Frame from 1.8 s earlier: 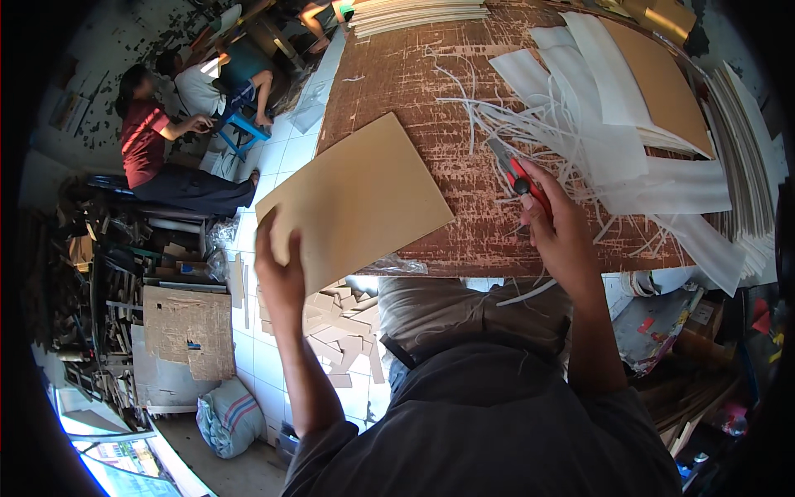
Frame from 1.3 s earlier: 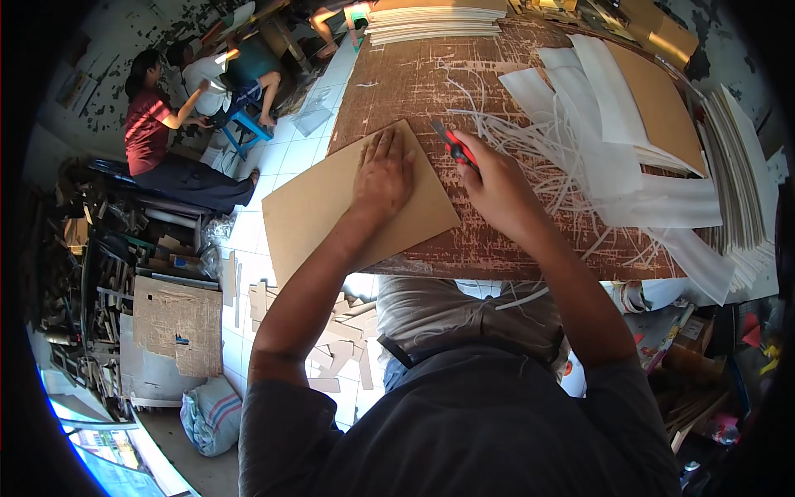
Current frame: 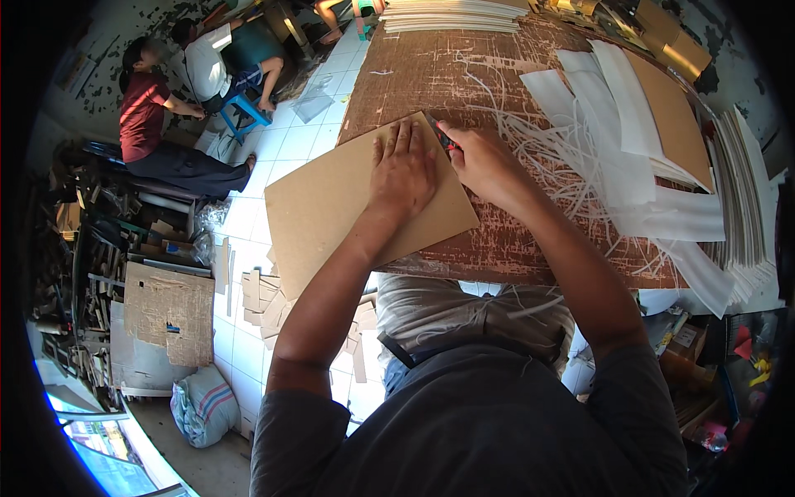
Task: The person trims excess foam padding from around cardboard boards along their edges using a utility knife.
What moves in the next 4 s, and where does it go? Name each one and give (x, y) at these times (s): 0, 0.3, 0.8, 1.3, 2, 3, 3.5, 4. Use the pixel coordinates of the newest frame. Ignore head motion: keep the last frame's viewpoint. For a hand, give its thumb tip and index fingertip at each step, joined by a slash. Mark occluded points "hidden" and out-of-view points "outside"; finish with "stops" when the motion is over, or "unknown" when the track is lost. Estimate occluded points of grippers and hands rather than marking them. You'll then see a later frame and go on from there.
red utility knife: (447, 140) (458, 168) (469, 182) (464, 184) (493, 247) (502, 221) (490, 229) (491, 240)
left hand: (430, 153)/(413, 124) (430, 152)/(411, 124) (437, 170)/(421, 139) (445, 203)/(432, 164) unknown
right hand: (456, 150)/(440, 122) (472, 178)/(456, 145) (483, 195)/(471, 164) (481, 208)/(470, 172) (508, 280)/(503, 230) (512, 249)/(513, 205) (503, 254)/(501, 213) (506, 272)/(500, 227)

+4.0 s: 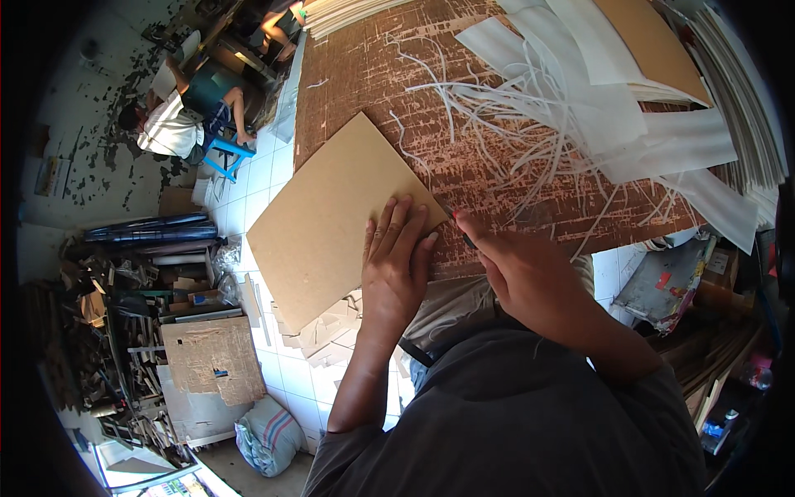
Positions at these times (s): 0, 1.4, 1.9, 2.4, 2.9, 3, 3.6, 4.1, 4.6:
foam-backed cardboard board: (340, 220) (333, 221) (334, 225) (293, 184) (281, 189) (282, 189) (289, 187) (346, 161) (368, 181)
red utility knife: (465, 231) (484, 206) (525, 154) (550, 127) (538, 131) (536, 130) (533, 133) (543, 133) (543, 133)
left hand: (427, 237)/(423, 210) (262, 288)/(272, 286) (270, 299)/(276, 279) (246, 297)/(250, 268) (293, 279)/(285, 249) (295, 277)/(288, 248) (306, 277)/(295, 248) (317, 289)/(306, 251) (309, 306)/(298, 265)
right hand: (490, 261)/(470, 215) (498, 232)/(485, 185) (532, 184)/(530, 135) (555, 163)/(556, 120) (548, 162)/(550, 118) (547, 163)/(549, 118) (545, 170)/(553, 124) (540, 137)/(531, 107) (573, 121)/(544, 105)

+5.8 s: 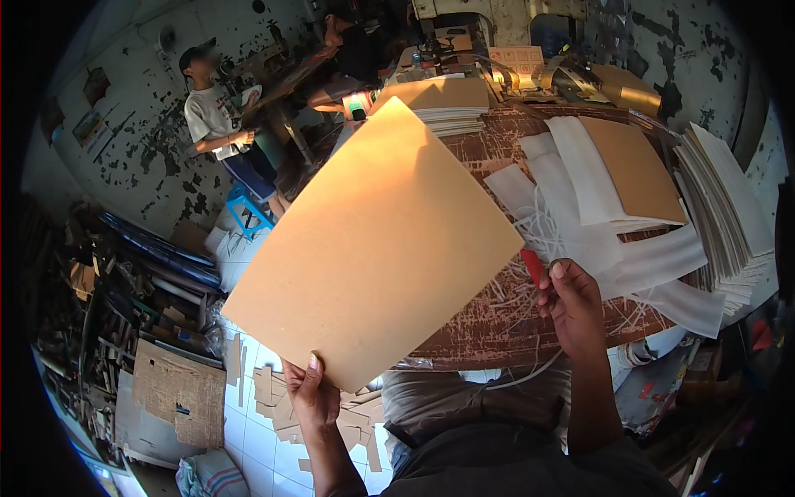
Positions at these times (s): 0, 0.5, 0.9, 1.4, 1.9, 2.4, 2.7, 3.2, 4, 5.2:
foam-backed cardboard board: (373, 244) (376, 255) (444, 288) (445, 303) (460, 335) (491, 376) (485, 361) (595, 233) (724, 174) (738, 188)
left hand: (316, 359)/(294, 329) (323, 356)/(322, 345) (415, 380)/(434, 366) (338, 309)/(326, 283) (357, 290)/(344, 273) (406, 333)/(393, 318) (371, 328)/(364, 315) (388, 282)/(371, 248) (395, 286)/(400, 272) (415, 326)/(409, 303)
right hand: (560, 265)/(551, 274) (557, 266)/(500, 271) (509, 302)/(501, 265) (537, 304)/(528, 270) (536, 319)/(544, 265) (585, 312)/(580, 300) (562, 318)/(571, 277) (694, 248)/(684, 255) (731, 193)/(740, 180) (455, 124)/(447, 103)

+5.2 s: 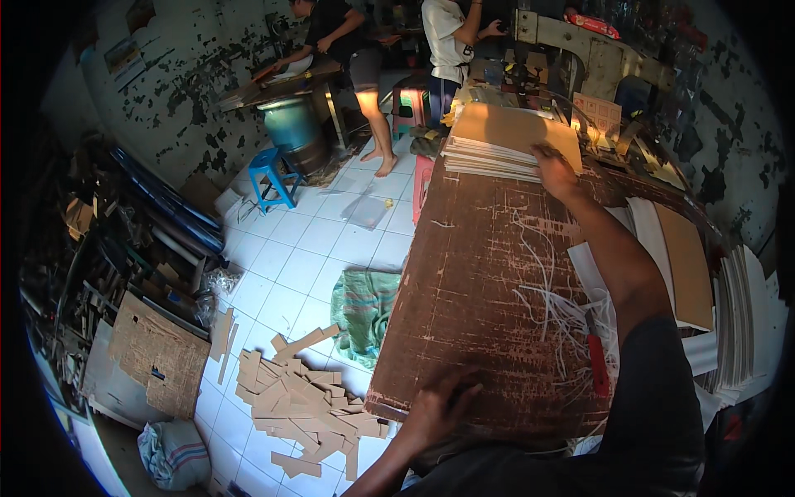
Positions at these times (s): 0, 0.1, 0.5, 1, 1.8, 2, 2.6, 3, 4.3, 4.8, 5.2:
red utility knife: (596, 355) (596, 355) (596, 355) (596, 355) (596, 355) (596, 355) (596, 355) (596, 355) (594, 344) (605, 339) (617, 364)
foam-backed cardboard board: (513, 132) (516, 132) (515, 132) (511, 126) (489, 327) (440, 335) (458, 378) (441, 349) (440, 351) (437, 353) (429, 347)
left hand: (476, 389)/(475, 365) (477, 387)/(476, 363) (476, 383)/(473, 362) (470, 376)/(469, 355) (428, 361)/(433, 329) (349, 373)/(368, 339) (362, 343)/(382, 336) (379, 304)/(372, 316) (478, 324)/(479, 284) (475, 313)/(477, 276) (472, 310)/(470, 275)
right hand: (537, 169)/(534, 144) (541, 167)/(535, 145) (551, 160)/(543, 140) (567, 159)/(552, 138) (535, 412)/(541, 375) (584, 384)/(616, 340) (531, 426)/(512, 425) (505, 410)/(499, 401) (592, 367)/(606, 350) (603, 360)/(613, 345) (618, 370)/(611, 356)

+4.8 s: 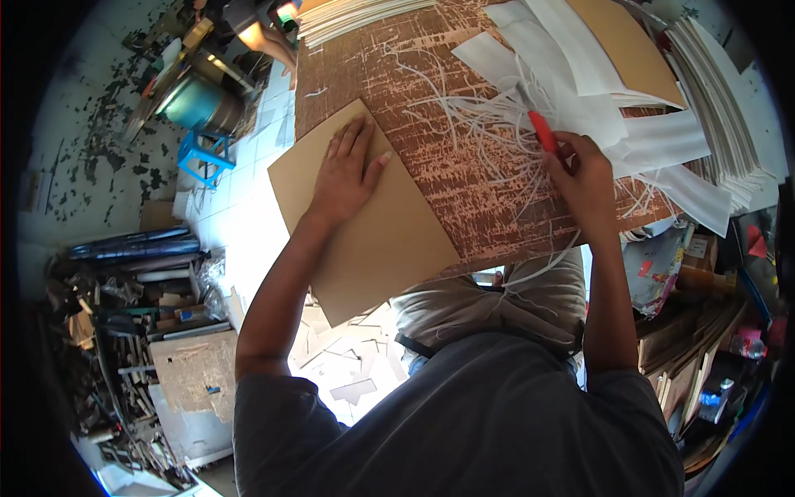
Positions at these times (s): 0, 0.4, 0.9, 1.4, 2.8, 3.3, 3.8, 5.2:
red utility knife: (542, 129) (564, 153) (521, 172) (499, 162) (380, 112) (406, 149) (433, 188) (540, 201)
right hand: (551, 155)/(558, 135) (570, 159)/(556, 146) (531, 192)/(512, 163) (506, 179)/(495, 140) (388, 119)/(375, 100) (414, 156)/(398, 128) (446, 205)/(429, 166) (553, 225)/(540, 193)

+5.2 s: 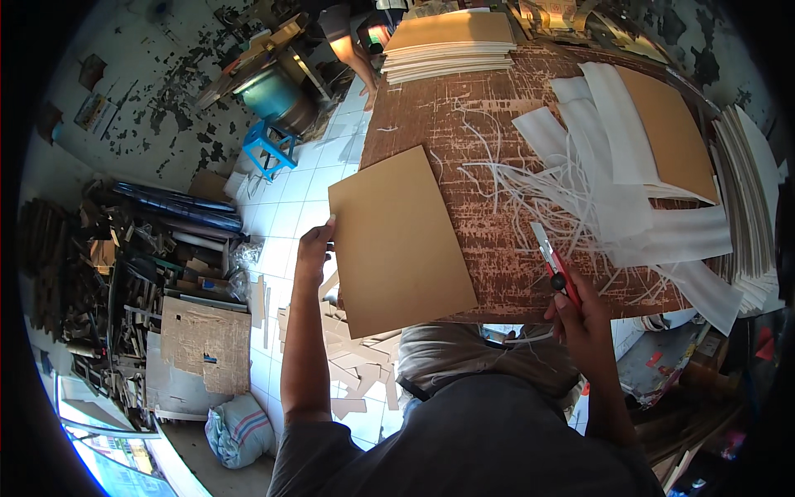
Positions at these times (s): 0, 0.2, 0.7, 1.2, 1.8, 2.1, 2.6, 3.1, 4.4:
red utility knife: (556, 273) (559, 275) (556, 250) (565, 249) (562, 270) (544, 269) (549, 274) (559, 262) (561, 276)
foam-backed cardboard board: (397, 245) (392, 243) (349, 222) (371, 251) (393, 258) (391, 259) (386, 264) (390, 265) (373, 209)
left hand: (332, 223)/(338, 231) (325, 218)/(334, 226) (291, 183)/(304, 184) (340, 187)/(344, 189) (378, 193)/(375, 182) (450, 254)/(444, 219) (437, 259)/(425, 222) (306, 279)/(314, 286) (355, 263)/(343, 244)
right hand: (561, 297)/(558, 266) (562, 299)/(561, 268) (547, 273)/(550, 244) (549, 269)/(549, 259) (549, 288)/(547, 275) (539, 293)/(546, 264) (538, 300)/(545, 268) (551, 284)/(559, 255) (551, 298)/(561, 268)

